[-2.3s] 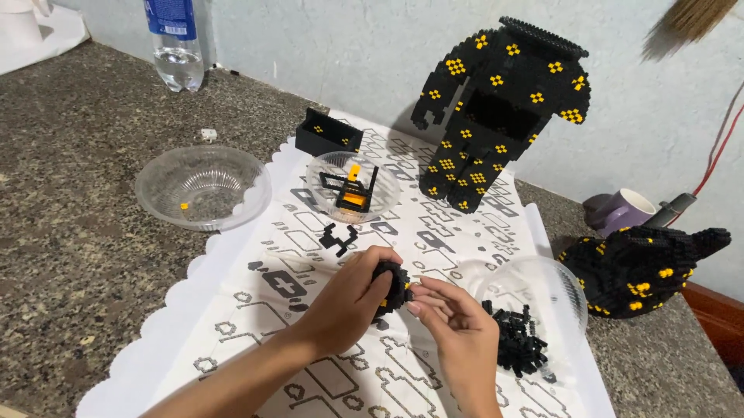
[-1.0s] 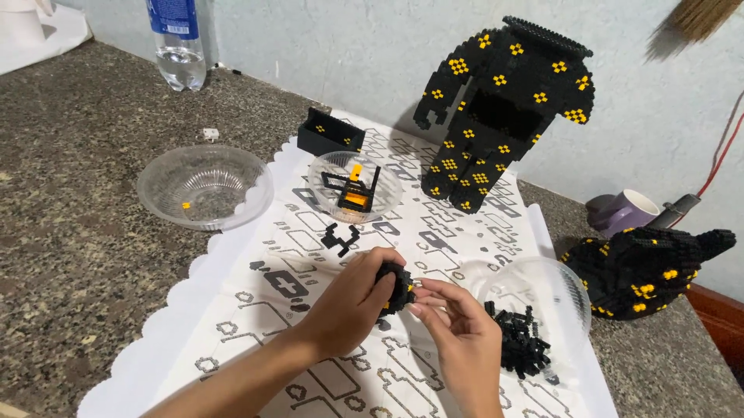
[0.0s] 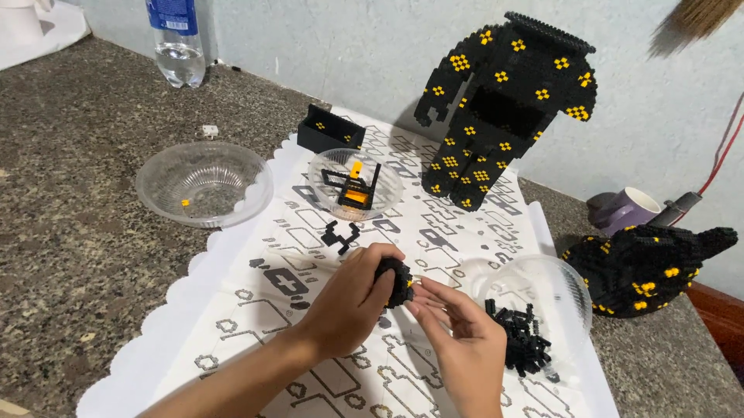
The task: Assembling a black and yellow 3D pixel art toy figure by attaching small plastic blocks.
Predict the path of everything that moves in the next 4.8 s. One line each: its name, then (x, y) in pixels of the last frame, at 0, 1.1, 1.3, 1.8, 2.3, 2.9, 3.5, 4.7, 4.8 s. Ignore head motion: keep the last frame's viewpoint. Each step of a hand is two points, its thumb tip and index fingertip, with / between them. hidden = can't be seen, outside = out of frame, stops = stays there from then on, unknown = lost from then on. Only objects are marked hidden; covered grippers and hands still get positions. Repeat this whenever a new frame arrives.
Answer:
right hand: (412, 309)/(421, 284) (419, 306)/(431, 281) (420, 307)/(430, 281) (420, 307)/(430, 281) (421, 306)/(432, 281) (420, 307)/(430, 283) (420, 308)/(428, 283) (388, 322)/(409, 261) (384, 322)/(407, 262)

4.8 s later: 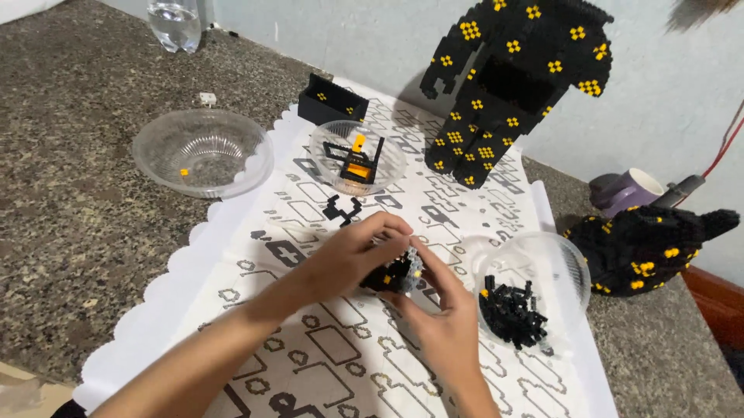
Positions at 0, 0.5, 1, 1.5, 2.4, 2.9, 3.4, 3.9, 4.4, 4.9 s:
small black and yellow block assembly: (393, 269) (423, 262) (440, 267) (442, 268) (436, 271) (434, 271) (427, 262) (439, 277) (423, 277) (434, 270)
small white plastic hammer: hidden (353, 247) (446, 253) (466, 266) (456, 273) (457, 271) (457, 301) (463, 266) (375, 253) (273, 238)
left hand: (404, 239)/(408, 238) (326, 238)/(330, 249) (411, 266)/(412, 268) (438, 254)/(432, 276) (431, 267)/(424, 286) (432, 271)/(426, 284) (430, 283)/(428, 296) (433, 266)/(418, 291) (331, 253)/(342, 263) (376, 216)/(372, 224)
right hand: (387, 295)/(411, 237) (403, 279)/(438, 243) (406, 278)/(432, 238) (407, 275)/(433, 240) (407, 279)/(439, 237) (411, 278)/(426, 245) (404, 282)/(427, 239) (406, 283)/(428, 239) (399, 290)/(414, 241) (408, 286)/(427, 241)

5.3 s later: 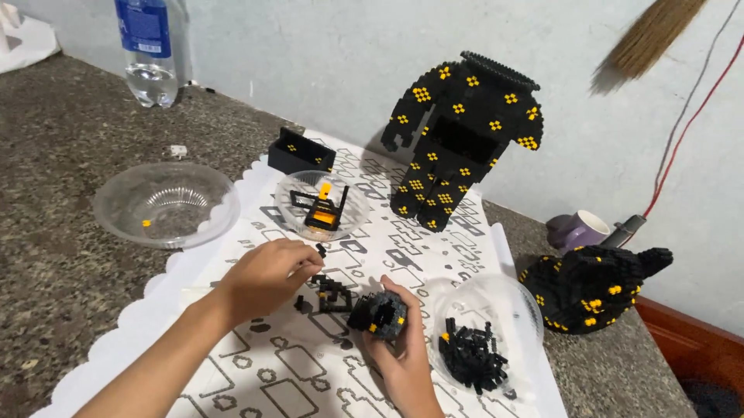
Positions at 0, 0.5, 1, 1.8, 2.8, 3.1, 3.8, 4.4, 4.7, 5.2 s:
small flat black block piece: hidden hidden (353, 266) (391, 298) (387, 310) (394, 306) (379, 310) (372, 326) (373, 324) (374, 319)
left hand: (320, 264)/(316, 275) (299, 288)/(339, 274) (345, 280)/(346, 256) (377, 324)/(384, 290) (379, 314)/(378, 309) (372, 305)/(375, 299) (376, 317)/(379, 306) (366, 326)/(367, 323) (367, 322)/(370, 317) (371, 320)/(370, 316)
right hand: (364, 333)/(381, 285) (369, 317)/(396, 286) (378, 309)/(406, 288) (402, 310)/(391, 322) (395, 317)/(384, 313) (411, 317)/(406, 307) (379, 329)/(388, 307) (372, 333)/(387, 329) (375, 331)/(397, 326) (379, 328)/(393, 320)

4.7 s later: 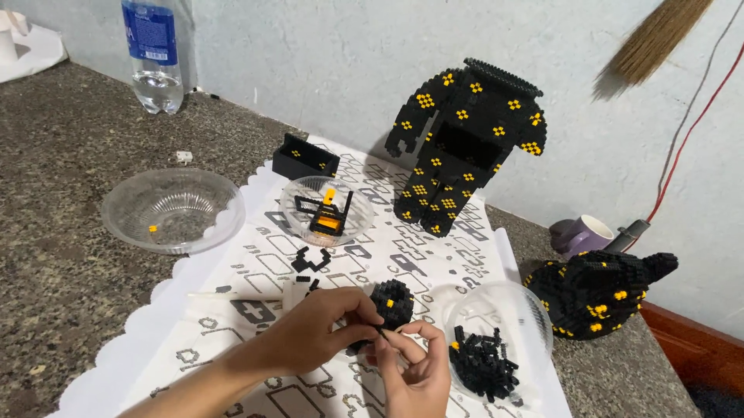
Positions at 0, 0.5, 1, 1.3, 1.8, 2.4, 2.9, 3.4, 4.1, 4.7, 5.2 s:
small black and yellow block assembly: (391, 308) (391, 308) (391, 308) (391, 308) (391, 308) (391, 308) (391, 308) (392, 324) (403, 346) (400, 338) (404, 338)
small white plastic hammer: (253, 296) (253, 296) (253, 296) (253, 296) (253, 296) (253, 296) (253, 296) (253, 296) (399, 327) stops
left hand: (373, 329)/(376, 324) (377, 328)/(377, 323) (376, 331)/(378, 321) (376, 331)/(381, 324) (377, 334)/(379, 326) (379, 340)/(386, 339) (353, 308)/(361, 307) (301, 318)/(315, 333) (350, 334)/(371, 317) (356, 355)/(388, 317) (355, 352)/(383, 316)
right hand: (380, 338)/(402, 333) (384, 336)/(398, 327) (387, 335)/(410, 316) (387, 338)/(410, 312) (387, 338)/(413, 309) (391, 338)/(381, 331) (400, 329)/(397, 322) (376, 324)/(410, 282) (368, 341)/(404, 302) stops

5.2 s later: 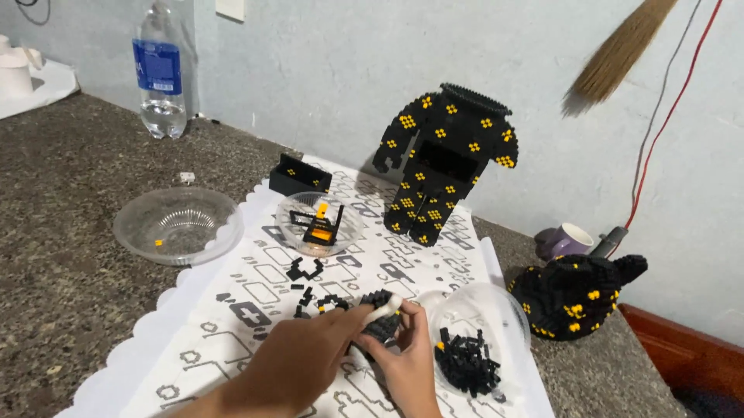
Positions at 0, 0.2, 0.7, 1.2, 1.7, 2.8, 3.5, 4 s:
small black and yellow block assembly: (379, 318) (377, 316) (373, 314) (365, 312) (357, 308) (354, 310) (349, 307) (347, 308)
small white plastic hammer: (379, 312) (373, 314) (272, 297) (255, 299) (230, 302) stops
left hand: (343, 343)/(368, 310) (334, 332)/(358, 311) (263, 310)/(270, 299) (328, 314)/(327, 314) (346, 291)/(354, 285) (356, 306)/(366, 294) (356, 307)/(361, 294) (352, 301)/(356, 287)
right hand: (360, 331)/(392, 298) (360, 331)/(393, 294) (356, 329)/(389, 286) (354, 328)/(386, 288) (357, 327)/(391, 276) (363, 334)/(383, 287) (360, 332)/(377, 291) (355, 335)/(375, 287)

